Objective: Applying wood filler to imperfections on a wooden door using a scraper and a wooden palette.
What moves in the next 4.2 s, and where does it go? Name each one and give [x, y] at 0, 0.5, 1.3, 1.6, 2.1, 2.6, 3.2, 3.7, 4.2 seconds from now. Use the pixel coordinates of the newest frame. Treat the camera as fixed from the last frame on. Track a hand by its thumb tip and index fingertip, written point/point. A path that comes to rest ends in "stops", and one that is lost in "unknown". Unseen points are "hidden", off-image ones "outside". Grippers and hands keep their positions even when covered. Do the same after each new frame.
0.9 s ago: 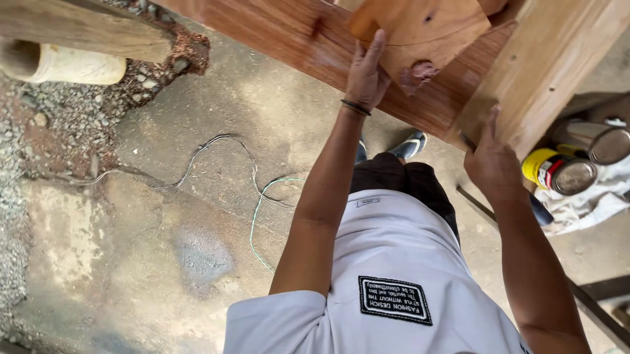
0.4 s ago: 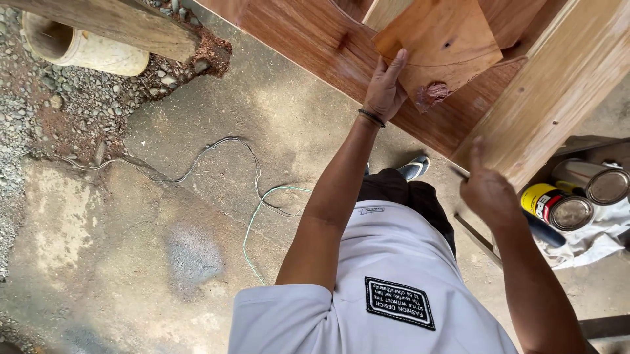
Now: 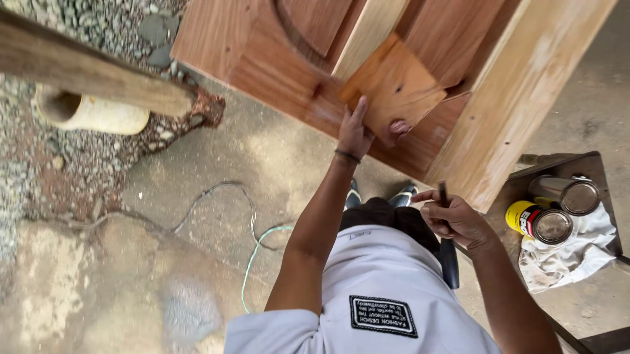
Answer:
square wooden palette with filler: [393, 87] [410, 93] [441, 83] [450, 83] [475, 102] [395, 93] stops
chisel-like scraper with dark blue handle: [446, 234] [463, 220] [468, 225] [463, 223] [474, 242] [521, 201] [529, 190] [524, 188] [511, 174]
left hand: [367, 97]/[357, 94] [379, 111]/[376, 97] [401, 120]/[396, 98] [409, 121]/[405, 98] [435, 137]/[434, 113] [369, 97]/[366, 90] [365, 99]/[361, 94] stops
right hand: [426, 211]/[416, 199] [456, 186]/[459, 171] [460, 181]/[459, 166] [456, 180]/[454, 163] [448, 198]/[438, 191] [521, 169]/[518, 162] [511, 159]/[510, 151] [508, 159]/[508, 152] [507, 158]/[504, 157]

